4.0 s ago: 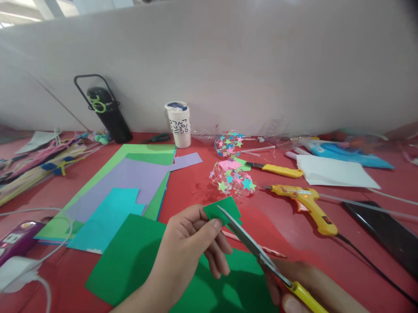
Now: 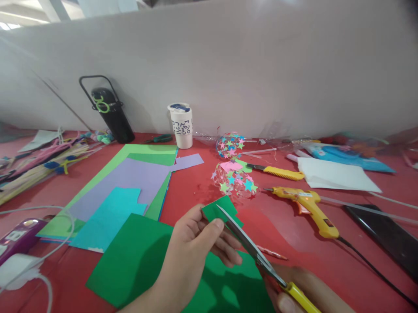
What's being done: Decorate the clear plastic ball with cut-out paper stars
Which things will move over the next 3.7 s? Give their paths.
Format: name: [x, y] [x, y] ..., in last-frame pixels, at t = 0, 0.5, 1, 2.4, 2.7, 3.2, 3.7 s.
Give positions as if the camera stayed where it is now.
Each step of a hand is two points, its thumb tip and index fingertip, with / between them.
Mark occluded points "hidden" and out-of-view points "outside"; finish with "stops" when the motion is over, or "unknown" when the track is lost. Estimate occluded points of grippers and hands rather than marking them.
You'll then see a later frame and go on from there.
small green paper piece: [219, 210] [220, 212] [222, 204] [233, 215] stops
left hand: [224, 217]/[227, 223] [215, 207]/[211, 212] [219, 201]/[214, 205] [232, 215]/[224, 221] [230, 215]/[225, 221] [235, 216]/[227, 222] [238, 219]/[226, 226]

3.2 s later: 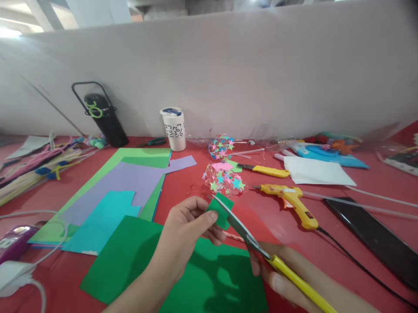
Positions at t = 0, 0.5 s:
right hand: [265, 275]/[263, 282] [265, 283]/[257, 274]

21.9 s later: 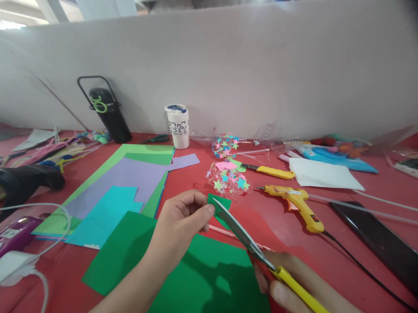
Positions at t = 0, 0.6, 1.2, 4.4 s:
left hand: [213, 204]/[209, 212] [220, 210]/[213, 218] [218, 212]/[211, 222] [219, 210]/[212, 217]
right hand: [265, 285]/[266, 298] [277, 288]/[269, 297] [279, 289]/[277, 293] [265, 262]/[268, 282]

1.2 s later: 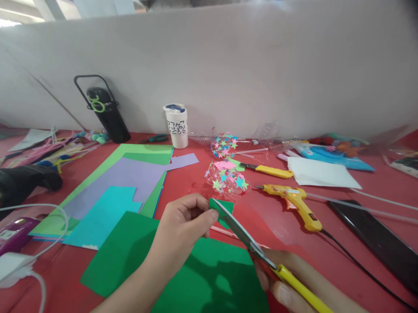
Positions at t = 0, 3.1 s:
right hand: [277, 287]/[276, 292] [263, 260]/[267, 281]

